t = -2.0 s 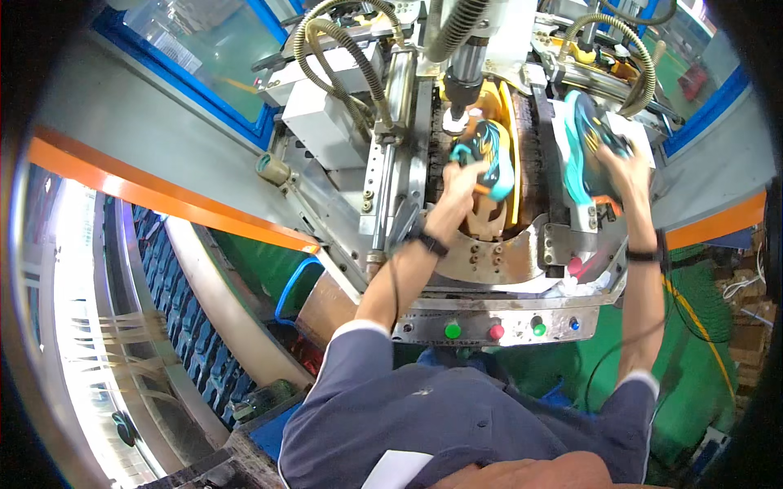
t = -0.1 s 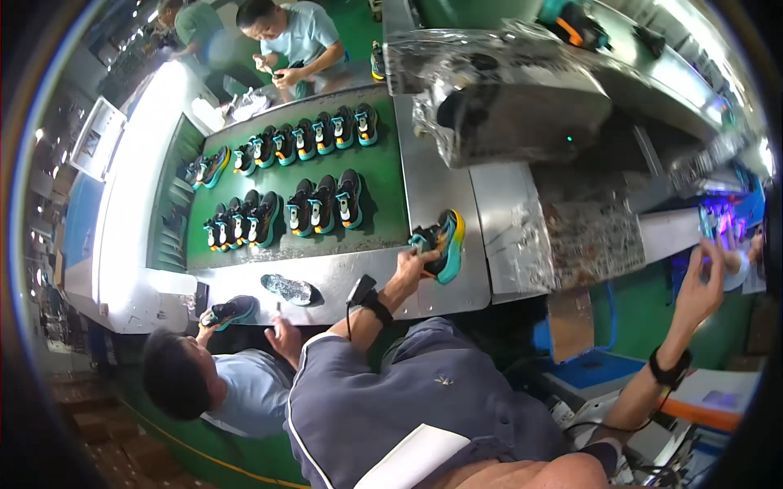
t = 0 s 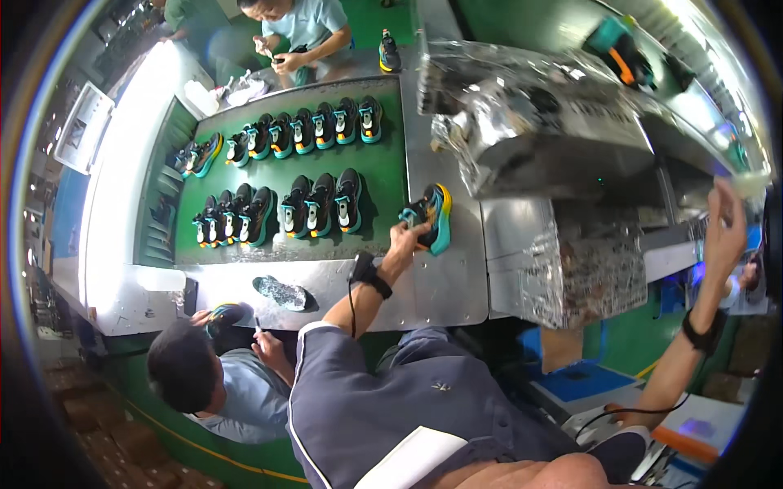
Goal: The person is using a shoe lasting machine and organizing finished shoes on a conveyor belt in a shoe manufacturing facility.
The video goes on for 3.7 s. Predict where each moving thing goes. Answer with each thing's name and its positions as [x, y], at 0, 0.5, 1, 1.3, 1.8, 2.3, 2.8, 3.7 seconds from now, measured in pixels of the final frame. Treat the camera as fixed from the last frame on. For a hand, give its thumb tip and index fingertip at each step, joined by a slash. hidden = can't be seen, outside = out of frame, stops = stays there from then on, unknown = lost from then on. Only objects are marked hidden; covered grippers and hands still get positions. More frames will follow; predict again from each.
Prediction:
black and teal sneaker: [428, 220] [381, 116] [374, 107] [374, 107] hidden hidden hidden hidden
black and teal sneaker: hidden hidden hidden hidden hidden outside outside [575, 454]
black and teal sneaker: [621, 54] [644, 62] [640, 41] hidden [616, 475] outside outside outside
left hand: [429, 227]/[424, 224] [389, 130]/[375, 121] [459, 255]/[458, 256] [558, 327]/[577, 317] [608, 462]/[621, 452] outside outside [551, 437]/[556, 429]
right hand: [716, 194]/[720, 180] [637, 28]/[638, 41] outside unknown

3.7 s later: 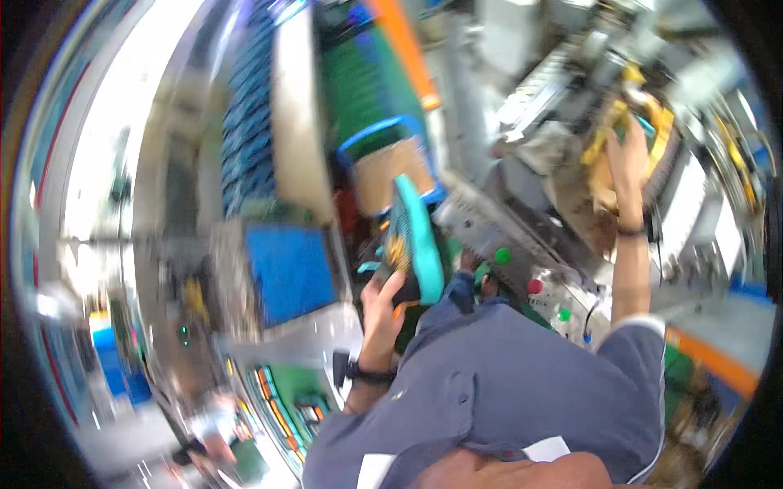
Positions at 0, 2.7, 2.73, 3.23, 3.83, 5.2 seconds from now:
black and teal sneaker: [410, 242] [298, 384] stops
black and teal sneaker: [634, 127] hidden hidden [550, 446] [655, 155] [410, 267]
black and teal sneaker: hidden [113, 332] [113, 329] [315, 249] [656, 265] [631, 135]
left hand: [395, 282]/[396, 265] [307, 361]/[301, 362] [306, 356]/[301, 353] [300, 317]/[289, 267] [625, 154]/[608, 134] [415, 288]/[414, 270]
right hand: [603, 128]/[615, 121] [119, 339]/[98, 332] [120, 340]/[96, 332] [289, 333]/[281, 272] [664, 302]/[686, 292] [551, 172]/[554, 164]

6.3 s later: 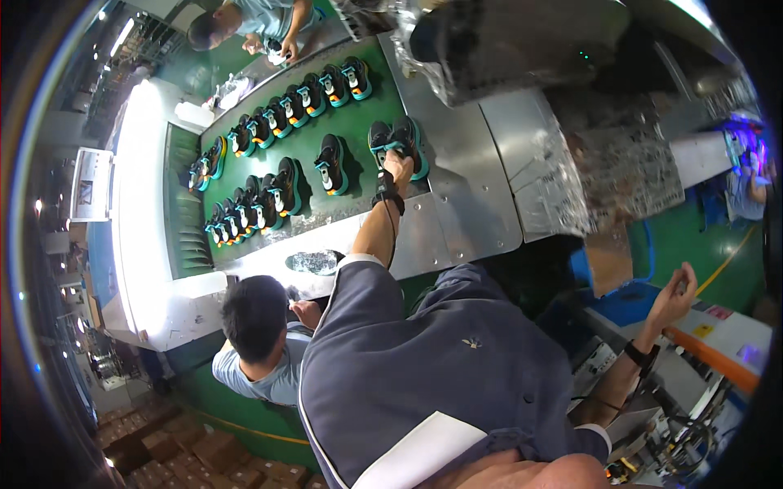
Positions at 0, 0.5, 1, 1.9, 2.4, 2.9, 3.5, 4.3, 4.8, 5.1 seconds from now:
black and teal sneaker: [588, 456] [588, 456] [588, 456] [588, 456] [588, 456] [601, 451] [620, 413] [571, 368] [525, 286] [452, 177]
black and teal sneaker: [332, 164] [338, 165] [370, 157] hidden hidden hidden hidden [360, 157] stops
black and teal sneaker: hidden hidden hidden [668, 375] [575, 485] outside [590, 463] [597, 466] stops
left hand: [410, 156]/[397, 151] [346, 167]/[330, 161] [383, 163]/[364, 156] [673, 331]/[658, 376] [586, 479]/[600, 465] [591, 465]/[607, 455] [625, 423]/[628, 409] [564, 375]/[564, 363] [503, 296]/[503, 286] [445, 187]/[446, 188]

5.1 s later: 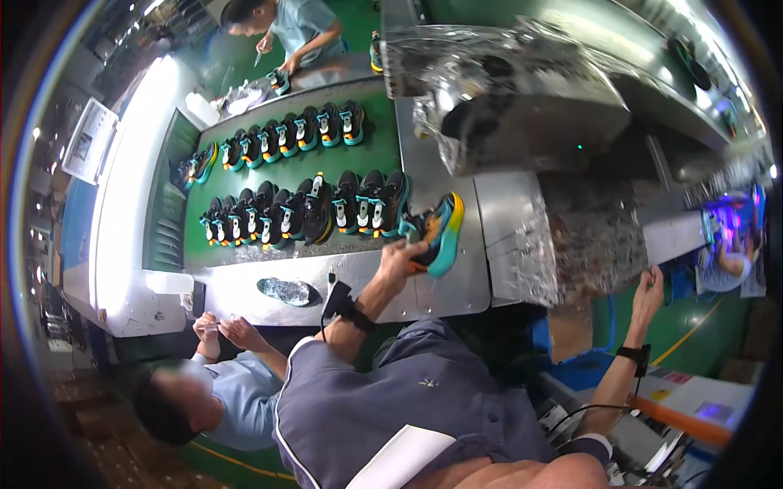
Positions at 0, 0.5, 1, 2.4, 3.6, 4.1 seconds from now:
black and teal sneaker: [434, 235] [388, 125] [353, 120] hidden hidden hidden
black and teal sneaker: hidden hidden hidden [655, 31] outside [684, 165]
left hand: [426, 243]/[426, 245] [392, 132]/[387, 138] [388, 149]/[383, 141] [641, 32]/[631, 2] outside [685, 70]/[677, 50]
right hand: [648, 274]/[654, 269] [663, 285]/[667, 283] [655, 271]/[651, 276] [627, 238]/[633, 240] [633, 235]/[636, 239] [652, 258]/[688, 234]

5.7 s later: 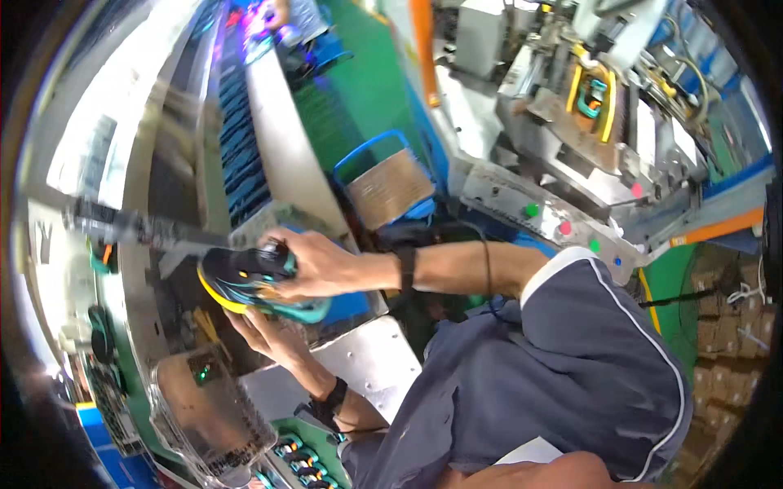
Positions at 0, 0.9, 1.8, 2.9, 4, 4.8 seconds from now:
black and teal sneaker: [593, 94] [596, 93] [507, 160] [370, 376] [286, 438] [286, 438]
black and teal sneaker: [261, 281] [678, 186] [587, 108] hidden hidden hidden
left hand: [247, 309]/[235, 296] [604, 108]/[580, 91] [509, 194]/[487, 177] [375, 381]/[377, 377] [278, 446]/[275, 449] [101, 301]/[86, 303]
right hand: [282, 285]/[269, 243] [681, 200]/[692, 194] [586, 92]/[599, 94] [386, 162]/[380, 152] [286, 163]/[292, 159] [258, 240]/[243, 226]

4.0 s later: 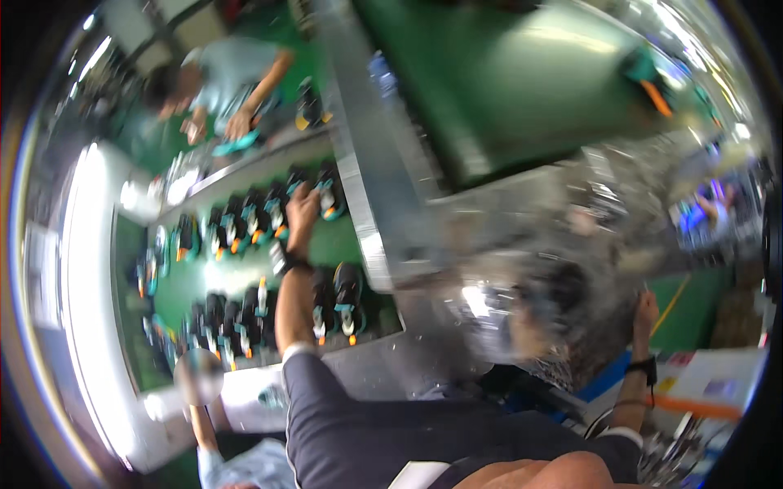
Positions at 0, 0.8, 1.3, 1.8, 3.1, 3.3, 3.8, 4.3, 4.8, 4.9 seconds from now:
black and teal sneaker: [298, 189] hidden hidden hidden [364, 297] hidden hidden hidden hidden hidden
black and teal sneaker: hidden hidden [631, 46] [635, 52] [629, 321] [630, 308] [637, 380] outside outside outside
left hand: [318, 190]/[309, 180] [634, 51]/[620, 12] [622, 57]/[614, 31] [644, 85]/[654, 46] [602, 336]/[619, 294] [606, 338]/[621, 295] [627, 382]/[632, 351] outside outside outside
right hand: [644, 295]/[642, 295] [630, 300]/[644, 289] [625, 299]/[638, 289] [625, 297]/[636, 289] [636, 328]/[654, 290] [635, 315]/[655, 288] [632, 401]/[651, 385] outside outside outside

